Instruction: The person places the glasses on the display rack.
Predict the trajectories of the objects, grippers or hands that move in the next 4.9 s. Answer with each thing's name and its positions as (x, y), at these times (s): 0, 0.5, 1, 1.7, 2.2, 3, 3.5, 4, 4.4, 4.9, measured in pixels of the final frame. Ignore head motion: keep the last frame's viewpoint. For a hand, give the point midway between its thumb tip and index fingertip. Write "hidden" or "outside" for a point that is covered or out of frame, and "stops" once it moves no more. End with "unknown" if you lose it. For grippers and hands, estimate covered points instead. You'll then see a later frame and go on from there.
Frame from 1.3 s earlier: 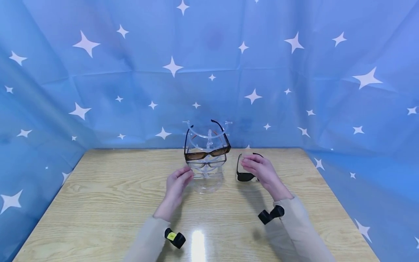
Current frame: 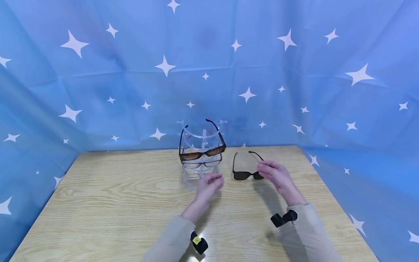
black sunglasses: (251, 172) (251, 172) (251, 172) (255, 172) (262, 178) (268, 187) (270, 183) (268, 175) (268, 166) (257, 158)
left hand: (227, 178) (239, 174) (239, 167) (242, 166) (249, 170) (253, 175) (254, 171) (252, 162) (250, 152) (239, 144)
right hand: (264, 165) (272, 164) (277, 161) (275, 163) (283, 166) (292, 176) (296, 173) (296, 165) (297, 155) (285, 145)

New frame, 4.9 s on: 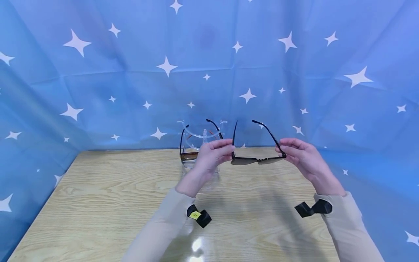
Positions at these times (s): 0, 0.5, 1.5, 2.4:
black sunglasses: (258, 157) (244, 151) (211, 138) (205, 137)
left hand: (239, 144) (225, 139) (191, 127) (185, 126)
right hand: (285, 146) (271, 138) (238, 124) (231, 124)

